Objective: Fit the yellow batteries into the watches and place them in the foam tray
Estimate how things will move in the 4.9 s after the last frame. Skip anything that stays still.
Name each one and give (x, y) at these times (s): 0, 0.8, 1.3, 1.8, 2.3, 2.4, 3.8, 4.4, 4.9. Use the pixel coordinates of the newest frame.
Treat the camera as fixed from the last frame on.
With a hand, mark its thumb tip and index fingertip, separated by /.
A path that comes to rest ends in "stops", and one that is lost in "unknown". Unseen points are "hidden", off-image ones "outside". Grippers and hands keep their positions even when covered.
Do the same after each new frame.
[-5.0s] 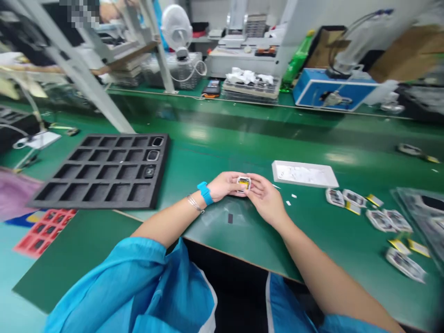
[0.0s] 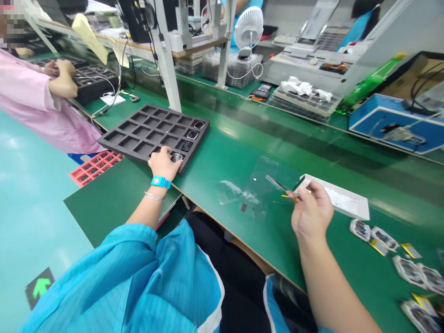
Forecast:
silver smartwatch with yellow battery: (302, 185) (286, 177) (275, 170) (276, 171) (279, 171) (282, 170) (303, 178) (308, 175) (300, 173)
left hand: (179, 161)/(172, 152) (287, 185)/(287, 173) (285, 182)/(284, 176) (283, 188)/(284, 176) (284, 187)/(284, 173) (283, 180)/(283, 169) (281, 189)/(281, 178) (281, 182)/(278, 171) (279, 181)/(277, 173)
right hand: (298, 185)/(305, 181) (286, 181)/(296, 175) (279, 184)/(279, 186) (278, 185)/(277, 185) (282, 187)/(278, 187) (293, 186)/(288, 186) (284, 184)/(283, 183) (280, 188)/(285, 175) (296, 185)/(295, 180)

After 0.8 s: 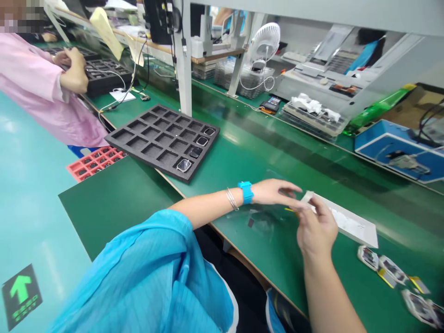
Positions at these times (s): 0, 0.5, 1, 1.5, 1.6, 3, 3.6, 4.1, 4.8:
silver smartwatch with yellow battery: (307, 201) (290, 195) (288, 196) (288, 195) (286, 193) (288, 201) (288, 196) (287, 197) (275, 199)
left hand: (300, 205)/(299, 192) (299, 202)/(295, 194) (296, 207)/(294, 193) (296, 207)/(294, 191) (296, 200)/(294, 187) (294, 209)/(292, 196) (294, 202)/(290, 189) (291, 200)/(288, 190) (281, 201)/(281, 198)
right hand: (299, 201)/(308, 195) (290, 202)/(290, 204) (289, 203)/(288, 203) (292, 206)/(288, 205) (304, 206)/(298, 205) (296, 203)/(295, 202) (293, 207)/(297, 193) (310, 207)/(307, 200) (298, 203)/(301, 194)

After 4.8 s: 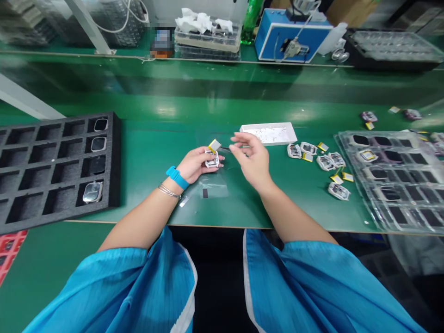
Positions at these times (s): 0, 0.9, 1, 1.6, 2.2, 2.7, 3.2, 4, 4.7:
small black adhesive pad: (205, 193) (206, 193) (206, 194) (214, 160) hidden hidden hidden hidden hidden
left hand: (217, 157)/(216, 153) (212, 154)/(211, 151) (212, 154)/(212, 151) (214, 157)/(212, 154) (212, 156)/(210, 154) (213, 156)/(210, 153) (214, 157)/(213, 153) (211, 155)/(217, 150) (225, 158)/(222, 146)
right hand: (228, 151)/(227, 140) (208, 190)/(206, 193) (208, 193)/(206, 197) (211, 159)/(221, 157) (207, 160)/(217, 157) (210, 161)/(213, 161) (216, 151)/(217, 150) (214, 157)/(209, 160) (215, 162)/(214, 144)

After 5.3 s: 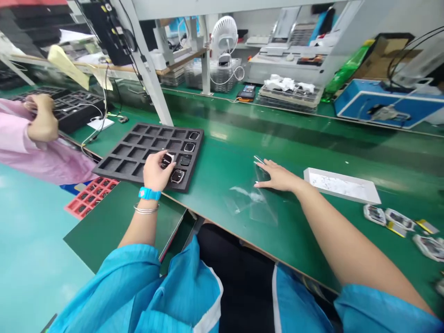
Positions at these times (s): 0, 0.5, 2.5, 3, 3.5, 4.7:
clear plastic backing film: (253, 197) (239, 192) hidden hidden hidden hidden
metal tweezers: (259, 161) (259, 161) (259, 161) (289, 182) (440, 272) (362, 217)
right hand: (255, 185)/(256, 162) (226, 203)/(237, 182) unknown

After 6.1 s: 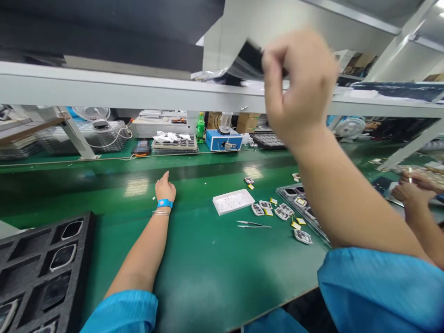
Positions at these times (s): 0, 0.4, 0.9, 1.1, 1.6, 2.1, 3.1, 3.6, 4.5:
purple smartwatch with yellow battery: (248, 180) (248, 180) (239, 181) (235, 181) (222, 181) (198, 222) (197, 228) (195, 226) (192, 224)
strip of black adhesive pads: (244, 65) (195, 228) (201, 245) (201, 245) (198, 241) stops
left hand: (169, 183)/(168, 170) (169, 192)/(162, 175) (191, 230)/(186, 212) (192, 237)/(190, 220) (199, 220)/(193, 204) (203, 225)/(202, 215) (215, 240)/(202, 222) (210, 234)/(200, 217) (201, 229)/(196, 218)
right hand: (268, 66)/(247, 77) (216, 262)/(209, 264) (237, 186)/(235, 181) unknown

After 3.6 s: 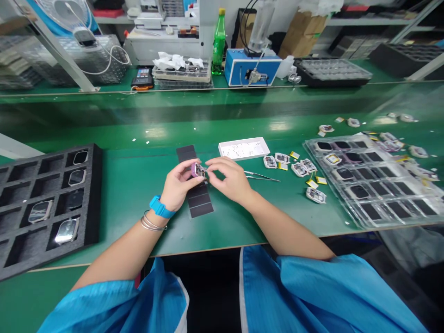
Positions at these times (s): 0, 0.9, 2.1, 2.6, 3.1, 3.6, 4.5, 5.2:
purple smartwatch with yellow battery: (198, 171) (193, 169) (202, 183) (188, 175) (189, 176) (190, 175) (196, 183) (197, 182)
left hand: (205, 177)/(197, 161) (193, 171)/(192, 161) (209, 181)/(209, 175) (191, 168)/(189, 167) (192, 169)/(189, 168) (192, 169)/(189, 167) (203, 176)/(200, 174) (203, 176)/(199, 174)
right hand: (213, 169)/(208, 172) (203, 189)/(201, 173) (207, 172)/(201, 168) (206, 179)/(202, 180) (204, 179)/(202, 180) (203, 178)/(203, 180) (199, 181)/(205, 178) (201, 176)/(206, 166)

